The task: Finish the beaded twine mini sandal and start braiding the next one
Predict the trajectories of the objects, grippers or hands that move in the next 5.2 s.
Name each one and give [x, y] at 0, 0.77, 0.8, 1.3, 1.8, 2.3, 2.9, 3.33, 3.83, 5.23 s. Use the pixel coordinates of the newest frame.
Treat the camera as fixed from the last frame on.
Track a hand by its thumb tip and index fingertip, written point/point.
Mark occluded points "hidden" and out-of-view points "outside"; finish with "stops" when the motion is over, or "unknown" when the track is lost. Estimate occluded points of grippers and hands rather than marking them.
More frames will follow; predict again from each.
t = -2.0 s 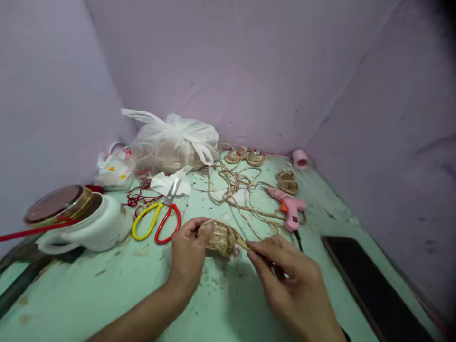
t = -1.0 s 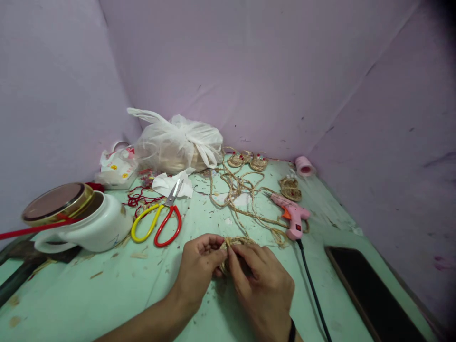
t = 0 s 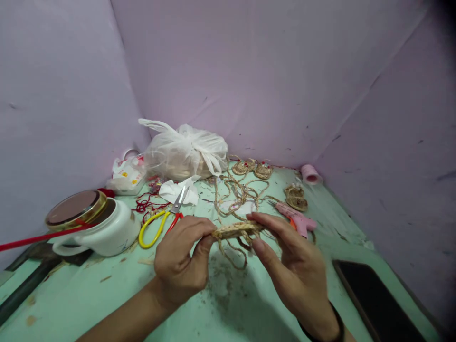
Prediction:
beaded twine mini sandal: [235, 233] [252, 309] [251, 310] [254, 312] [253, 319] [253, 304] [253, 307] [253, 312] [252, 314] [265, 306]
left hand: [211, 234]/[220, 231] [246, 276]/[248, 282] [244, 277]/[246, 283] [248, 282]/[246, 292] [252, 298]/[255, 296] [236, 276]/[236, 287] [243, 279]/[241, 284] [248, 285]/[240, 285] [251, 280]/[242, 285] unknown
right hand: [255, 239]/[253, 216] [242, 285]/[244, 282] [240, 286]/[243, 282] [243, 289]/[246, 289] [239, 301]/[242, 294] [245, 281]/[241, 276] [246, 285]/[241, 282] [247, 289]/[242, 287] [243, 290]/[242, 290] [254, 277]/[255, 278]

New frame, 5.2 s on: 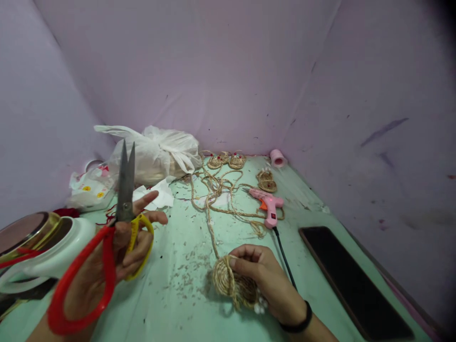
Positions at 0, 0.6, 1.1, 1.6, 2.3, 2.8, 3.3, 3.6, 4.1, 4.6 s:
beaded twine mini sandal: [237, 285] [238, 281] [244, 271] [243, 272] [242, 275] [238, 276] [237, 277] [240, 268] [236, 274] [228, 289]
red and yellow handled scissors: hidden [128, 226] [153, 257] [182, 267] [181, 269] [179, 270] [179, 273] [159, 249] [157, 232] [153, 238]
right hand: [225, 262]/[229, 262] [228, 256]/[232, 259] [236, 251]/[239, 252] [237, 253]/[239, 252] [235, 256]/[239, 253] [233, 257]/[236, 258] [234, 255]/[236, 257] [234, 248]/[239, 248] [231, 252]/[236, 252] [220, 260]/[225, 260]

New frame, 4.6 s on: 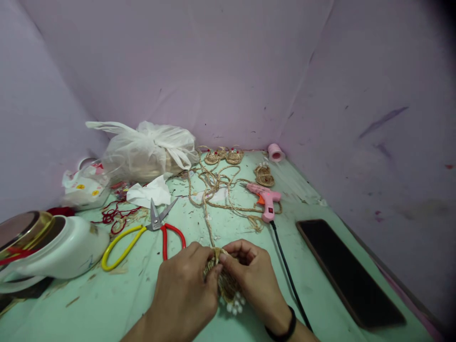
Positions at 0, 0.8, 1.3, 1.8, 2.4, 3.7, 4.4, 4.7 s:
left hand: [214, 262]/[217, 263] [204, 254]/[210, 261] [205, 251]/[207, 258] [218, 260]/[220, 262] [217, 255]/[211, 271] [220, 258]/[214, 266] [220, 267]/[215, 273] [222, 271]/[218, 283]
right hand: [218, 255]/[222, 255] [215, 261]/[218, 259] [219, 260]/[218, 254] [218, 250]/[220, 255] [220, 252]/[220, 240] [216, 260]/[221, 260] [223, 265]/[213, 263] [222, 264]/[218, 267]

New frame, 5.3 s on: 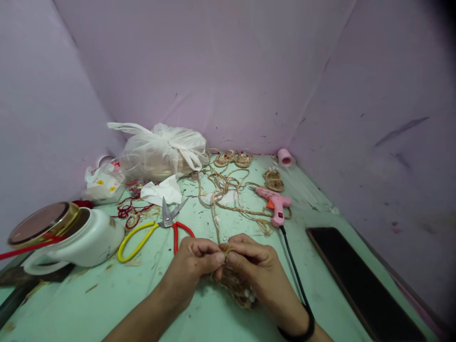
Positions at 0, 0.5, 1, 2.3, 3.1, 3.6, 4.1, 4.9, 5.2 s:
left hand: [230, 256]/[224, 272] [232, 261]/[230, 269] [236, 272]/[237, 271] [237, 268]/[235, 275] [232, 247]/[223, 258] [235, 252]/[228, 267] [227, 245]/[225, 263] [226, 249]/[236, 251] [224, 247]/[235, 247]
right hand: [224, 256]/[218, 256] [228, 257]/[232, 261] [220, 275]/[223, 280] [224, 274]/[230, 281] [239, 244]/[236, 243] [234, 255]/[230, 260] [234, 253]/[227, 245] [242, 249]/[233, 247] [248, 240]/[243, 245]

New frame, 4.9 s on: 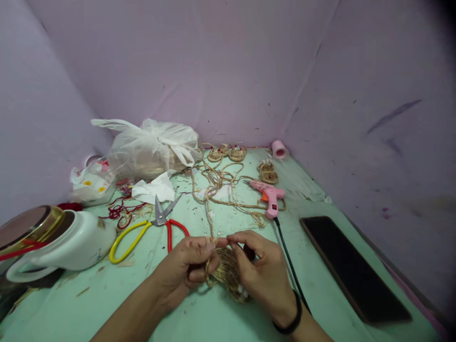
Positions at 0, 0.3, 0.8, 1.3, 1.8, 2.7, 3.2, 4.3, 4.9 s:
left hand: [218, 245]/[229, 246] [216, 243]/[228, 242] [217, 244]/[228, 243] [217, 244]/[228, 246] [223, 250]/[233, 249] [230, 274]/[215, 293] [225, 265]/[216, 285] [215, 265]/[217, 277] [223, 261]/[226, 279]
right hand: [235, 244]/[226, 242] [240, 234]/[236, 240] [229, 243]/[224, 246] [234, 244]/[228, 245] [238, 245]/[234, 250] [218, 286]/[207, 260] [222, 264]/[220, 266] [223, 245]/[236, 272] [223, 252]/[229, 275]

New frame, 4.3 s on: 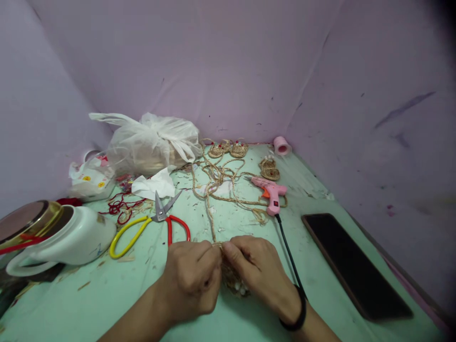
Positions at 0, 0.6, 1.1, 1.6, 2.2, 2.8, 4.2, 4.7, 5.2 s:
beaded twine mini sandal: [232, 276] [230, 275] [221, 266] [217, 267] [225, 284] [223, 287] [223, 276] [223, 276] [221, 272]
left hand: [216, 261]/[218, 273] [224, 258]/[227, 275] [205, 239]/[203, 249] [202, 240]/[206, 249] [221, 262]/[228, 270] [222, 253]/[225, 260] [227, 262]/[231, 271] [226, 258]/[229, 268] [218, 252]/[228, 256]

